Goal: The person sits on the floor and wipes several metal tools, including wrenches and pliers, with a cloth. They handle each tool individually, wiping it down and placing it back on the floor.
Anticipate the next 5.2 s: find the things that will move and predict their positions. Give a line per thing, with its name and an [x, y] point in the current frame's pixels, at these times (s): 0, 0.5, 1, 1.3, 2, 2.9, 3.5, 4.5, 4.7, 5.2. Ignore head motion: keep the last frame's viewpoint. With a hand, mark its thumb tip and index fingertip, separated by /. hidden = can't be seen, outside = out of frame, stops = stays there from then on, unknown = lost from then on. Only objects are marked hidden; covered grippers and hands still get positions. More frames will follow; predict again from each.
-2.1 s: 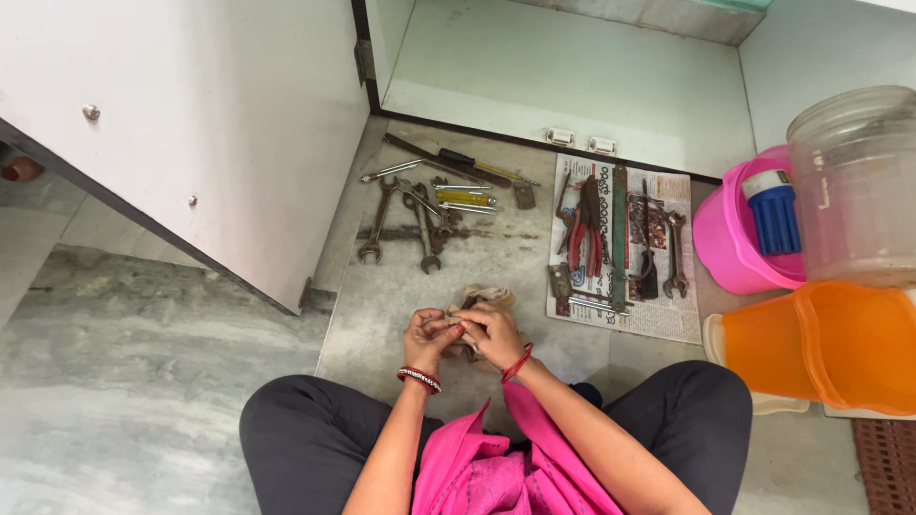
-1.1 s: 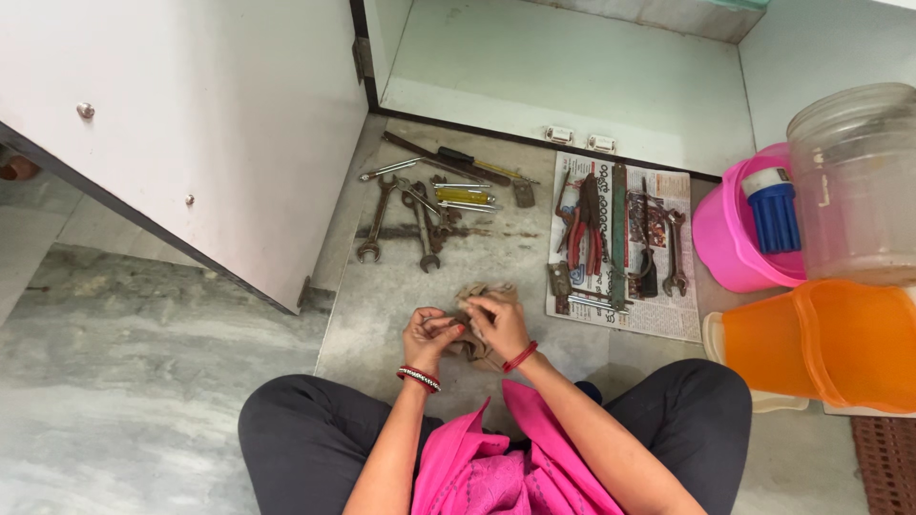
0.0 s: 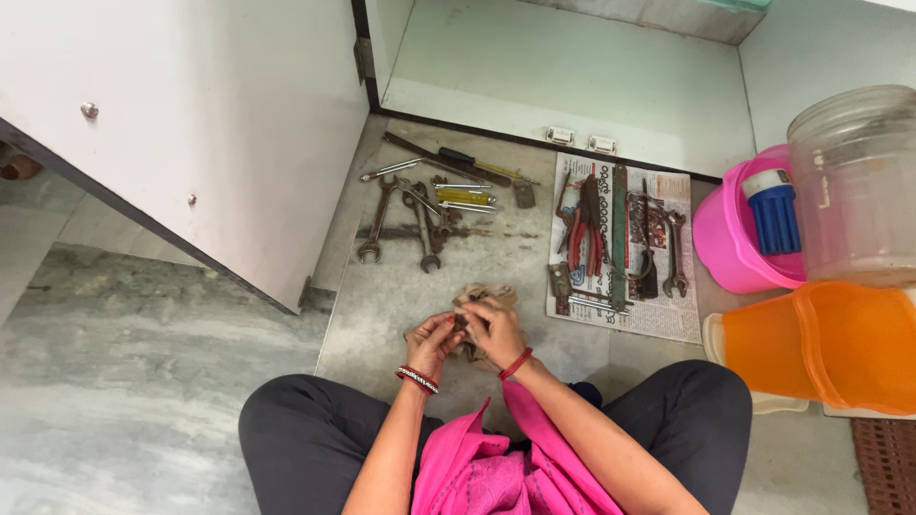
left hand: [448, 322]/[452, 315] [446, 322]/[455, 318] [463, 333]/[460, 316] [456, 329]/[454, 315] [456, 330]/[455, 318] [458, 330]/[455, 318] [458, 329]/[454, 317] [446, 322]/[454, 318] [452, 322]/[460, 319] [464, 329]/[459, 315]
right hand: [470, 315]/[466, 304] [481, 300]/[482, 291] [481, 301]/[480, 296] [474, 310]/[469, 294] [485, 306]/[475, 293] stops

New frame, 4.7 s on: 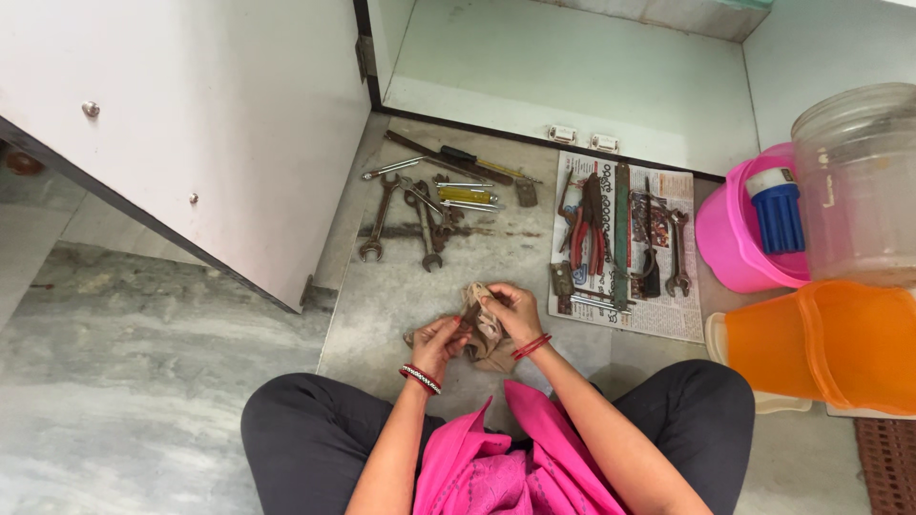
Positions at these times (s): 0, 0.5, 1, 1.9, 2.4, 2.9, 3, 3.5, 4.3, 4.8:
dirty beige cloth: [487, 329] [485, 328] [483, 310] [480, 321] [480, 318] [480, 316] [480, 316] [481, 315] [485, 328] [477, 326]
left hand: [455, 321]/[462, 318] [466, 328]/[461, 314] [459, 328]/[456, 318] [449, 320]/[449, 306] [460, 327]/[459, 318] [460, 330]/[460, 318] [459, 329]/[458, 318] [462, 330]/[461, 319] [462, 328]/[460, 321] [445, 320]/[442, 313]
right hand: [484, 299]/[482, 294] [482, 302]/[483, 292] [467, 318]/[465, 308] [470, 324]/[469, 318] [468, 319]/[466, 310] [469, 316]/[469, 310] [468, 317]/[466, 311] [468, 318]/[468, 311] [479, 307]/[478, 302] [482, 301]/[481, 297]

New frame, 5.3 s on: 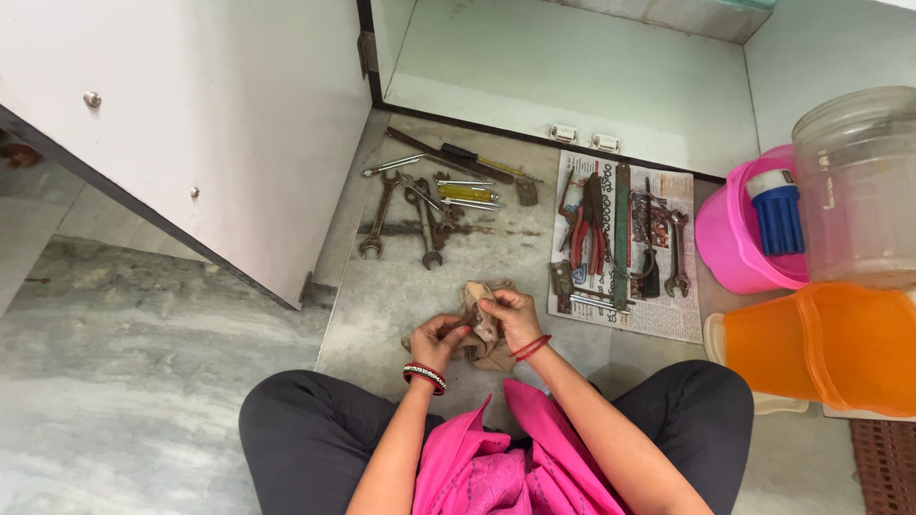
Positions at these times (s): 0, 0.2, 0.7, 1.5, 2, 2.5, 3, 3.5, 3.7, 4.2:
long rusty bolt: [464, 320] [466, 319] [467, 327] [465, 317] [450, 314] [469, 314] [508, 294] [573, 283] [612, 286] [644, 301]
left hand: [465, 330]/[463, 323] [465, 328]/[466, 321] [469, 333]/[467, 322] [459, 327]/[470, 327] [448, 324]/[450, 313] [468, 325]/[464, 315] [487, 302]/[486, 289] [552, 294]/[548, 281] [594, 297]/[588, 286] [645, 309]/[625, 298]
right hand: [484, 303]/[483, 298] [487, 299]/[488, 297] [481, 304]/[482, 299] [480, 304]/[483, 301] [475, 306]/[475, 288] [474, 304]/[471, 291] [519, 283]/[520, 275] [584, 270]/[582, 270] [625, 278]/[618, 276] [650, 314]/[649, 299]

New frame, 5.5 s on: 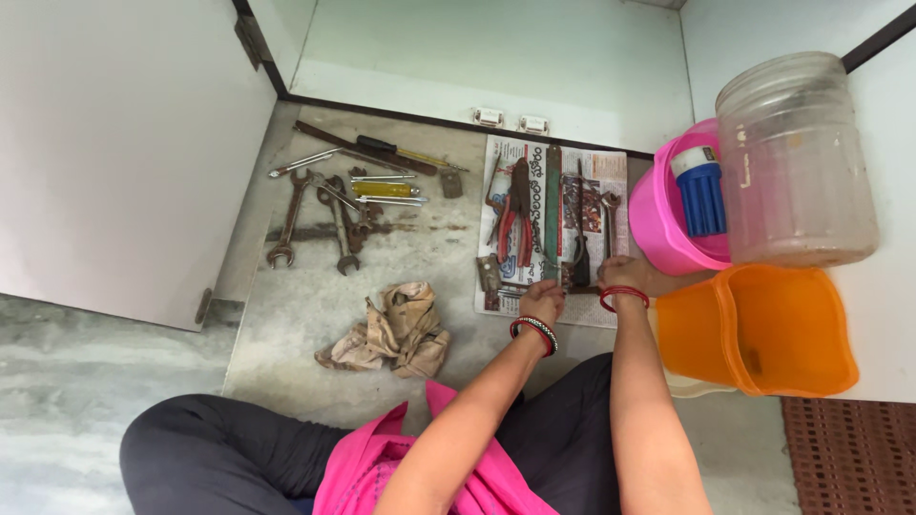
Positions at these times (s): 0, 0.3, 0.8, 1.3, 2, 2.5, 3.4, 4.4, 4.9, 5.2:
long rusty bolt: [581, 290] [587, 295] [598, 304] stops
large double open-ended wrench: [291, 219] [291, 219] [291, 219] [291, 219] [308, 233] [301, 272] [370, 288] [393, 296] [392, 296] [387, 290]
left hand: [559, 296]/[556, 276] [526, 283]/[522, 267] [379, 294]/[379, 282] [298, 311]/[304, 297] [291, 313]/[300, 308] [317, 298]/[339, 291] [376, 308]/[389, 302] [400, 318]/[413, 311] stops
right hand: [608, 269]/[600, 262] [570, 256]/[557, 244] [433, 275]/[426, 272] [327, 285]/[311, 260] [328, 286]/[329, 263] [314, 315]/[328, 280] [450, 262]/[451, 259] [450, 263]/[437, 245] [447, 267]/[434, 246] [412, 286]/[406, 268]

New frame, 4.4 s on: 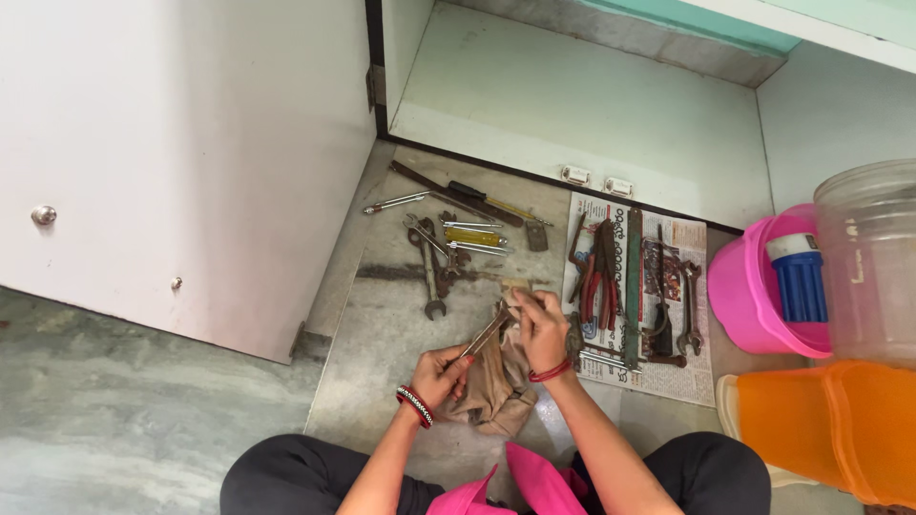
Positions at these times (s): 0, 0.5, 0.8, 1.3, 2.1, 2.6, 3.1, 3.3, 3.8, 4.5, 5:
large double open-ended wrench: [478, 342] [478, 341] [473, 335] [473, 338] [471, 336] [470, 324] [480, 341] stops
left hand: [466, 358]/[478, 352] [467, 357]/[478, 352] [463, 356]/[475, 346] [465, 359]/[475, 346] [464, 359]/[475, 345] [452, 351]/[454, 332] [469, 366]/[475, 347] stops
right hand: [526, 309]/[516, 290] [523, 313]/[513, 291] [488, 329]/[484, 311] [493, 329]/[490, 318] [487, 334]/[480, 320] [521, 312]/[519, 300] [510, 316]/[504, 302] [524, 307]/[519, 294] [514, 324]/[501, 303] [530, 315]/[524, 307] [522, 321]/[521, 311]

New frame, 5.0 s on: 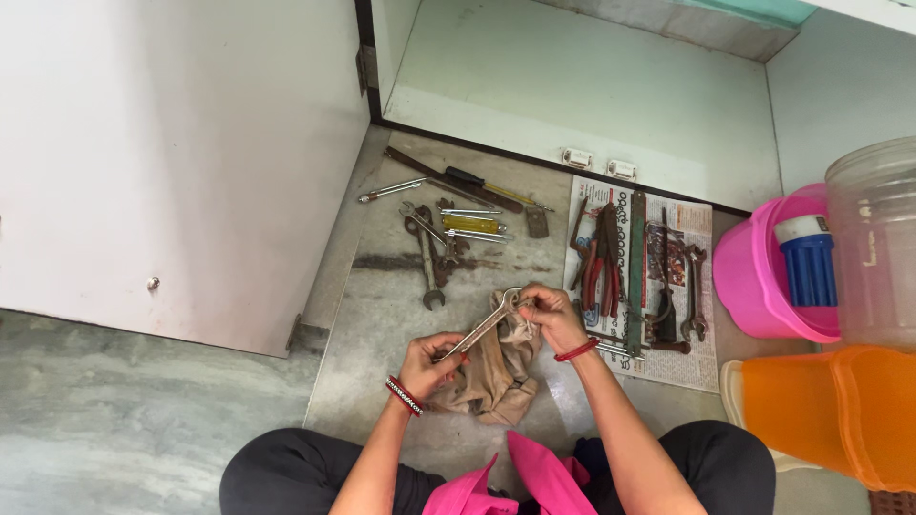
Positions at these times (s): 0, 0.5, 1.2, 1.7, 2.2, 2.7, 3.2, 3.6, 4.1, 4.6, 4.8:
dirty beige cloth: [494, 366] [495, 364] [478, 369] [476, 358] [489, 366] [485, 363] [489, 363] [476, 357] [486, 362] stops
large double open-ended wrench: [479, 329] [478, 324] [467, 320] [463, 312] [475, 327] [473, 319] [477, 318] [475, 306] [476, 314] [482, 320] [479, 322]
left hand: [460, 357]/[467, 341] [460, 352]/[469, 337] [445, 334]/[461, 324] [410, 325]/[452, 319] [470, 361]/[472, 331] [463, 349]/[465, 315] [470, 359]/[447, 299] [462, 353]/[437, 295] [459, 356]/[445, 300] [460, 361]/[455, 306] [460, 361]/[455, 308]
right hand: [519, 310]/[518, 299] [530, 286]/[521, 285] [496, 323]/[478, 307] [471, 360]/[445, 351] [513, 311]/[494, 300] [518, 303]/[505, 286] [509, 311]/[492, 293] [473, 352]/[448, 339] [505, 316]/[482, 306] [530, 306]/[513, 279] [521, 304]/[504, 283]

